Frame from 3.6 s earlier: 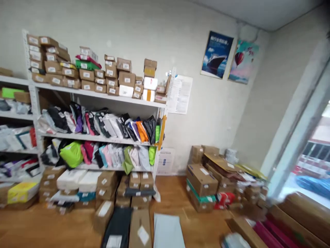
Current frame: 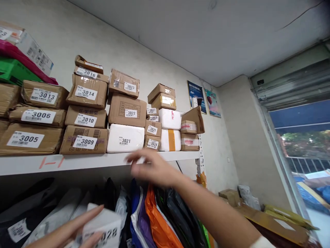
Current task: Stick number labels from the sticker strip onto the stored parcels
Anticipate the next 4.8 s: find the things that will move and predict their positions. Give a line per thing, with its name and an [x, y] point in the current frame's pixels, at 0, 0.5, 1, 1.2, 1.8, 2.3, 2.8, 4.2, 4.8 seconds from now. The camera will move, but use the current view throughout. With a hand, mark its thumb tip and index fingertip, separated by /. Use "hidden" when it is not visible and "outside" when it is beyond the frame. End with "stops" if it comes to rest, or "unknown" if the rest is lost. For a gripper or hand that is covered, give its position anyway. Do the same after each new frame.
strip of number stickers: hidden [161, 238] [161, 222] [168, 212] [175, 196] [184, 194] [177, 183] [175, 169] [182, 164]
number label 3028: hidden [163, 192] [159, 173] [160, 162] [170, 142] stops
number label 3029: hidden hidden hidden hidden hidden [172, 156] [171, 144] [171, 119] [171, 119]
right hand: [137, 166]/[131, 153] [165, 194]/[164, 190] [164, 171]/[162, 170] [164, 157]/[164, 157] [167, 143]/[169, 140] [175, 156]/[175, 154] [175, 142]/[174, 142] [174, 132]/[174, 132] [173, 128]/[172, 128]

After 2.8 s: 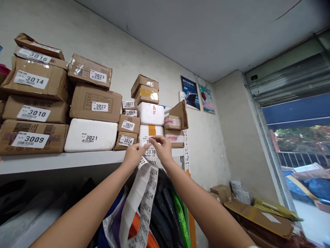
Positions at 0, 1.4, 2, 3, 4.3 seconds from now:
strip of number stickers: [148, 185] [148, 168] [157, 162] [153, 162] [160, 162]
number label 3029: [148, 141] [152, 114] stops
number label 3030: hidden [147, 130] [148, 129] [152, 98] [152, 98]
left hand: [151, 144]/[146, 150] [147, 131]/[145, 134] [150, 137]/[143, 146] [148, 143]/[144, 150] [152, 147]/[142, 152]
right hand: [150, 139]/[151, 138] [151, 128]/[151, 128] [150, 123]/[150, 123] [151, 129]/[149, 129] [156, 133]/[155, 131]

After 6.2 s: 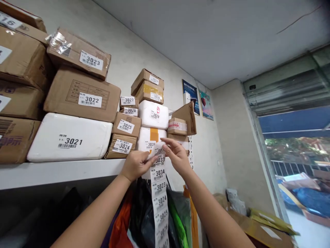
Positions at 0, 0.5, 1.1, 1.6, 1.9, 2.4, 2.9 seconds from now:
strip of number stickers: [159, 189] outside [167, 227] [176, 209] [181, 205] [185, 202] [175, 205]
number label 3032: [157, 148] [172, 180] [170, 176] [179, 147] [181, 147] [186, 147] [186, 147]
number label 3033: hidden hidden hidden hidden hidden [181, 160] [182, 127]
left hand: [156, 158]/[145, 164] [177, 179]/[170, 183] [176, 178]/[164, 186] [177, 174]/[166, 184] [178, 165]/[168, 176] [182, 156]/[171, 167] [174, 165]/[164, 170]
right hand: [164, 145]/[161, 139] [176, 177]/[177, 172] [176, 170]/[174, 170] [180, 145]/[182, 139] [182, 152]/[178, 148] [186, 157]/[183, 156] [187, 127]/[185, 126]

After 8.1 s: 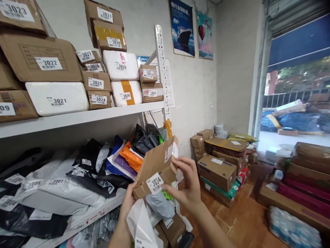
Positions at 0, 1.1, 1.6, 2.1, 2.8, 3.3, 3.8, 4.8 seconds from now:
strip of number stickers: [142, 226] [157, 174] hidden hidden [99, 170] [106, 188] [151, 215] hidden
flat brown cardboard parcel: [156, 167] [153, 120] [180, 45] [154, 59] [152, 59] [152, 63] stops
white mailer bag: hidden hidden [113, 155] [113, 155] [113, 155] [113, 155] [113, 155] [120, 145]
number label 3034: [155, 183] [172, 133] [168, 66] hidden hidden hidden hidden hidden
left hand: [138, 179]/[143, 177] [138, 127]/[136, 124] unknown
right hand: [162, 184]/[172, 163] [176, 133]/[171, 126] [180, 63]/[186, 64] [158, 72]/[163, 71] [158, 73]/[165, 70] [142, 91]/[150, 80] [149, 199]/[153, 204] unknown

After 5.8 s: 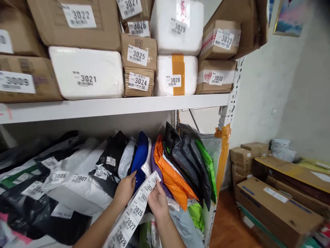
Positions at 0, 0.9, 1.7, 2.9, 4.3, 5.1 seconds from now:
strip of number stickers: [135, 210] [157, 200] [135, 230] [138, 211] [152, 222] [145, 207]
blue mailer bag: [139, 158] [143, 170] [138, 152] stops
purple mailer bag: [154, 164] [154, 164] [154, 164] [154, 164] [152, 164] [151, 151]
left hand: [133, 177]/[135, 170] [132, 182]/[133, 174] [141, 179]/[140, 183] [138, 176]/[138, 181] [143, 176]/[150, 178] [152, 169]/[152, 165]
right hand: [157, 181]/[153, 177] [173, 175]/[167, 173] [143, 186]/[142, 190] [141, 179]/[142, 177] [147, 202]/[151, 190] [151, 172]/[156, 181]

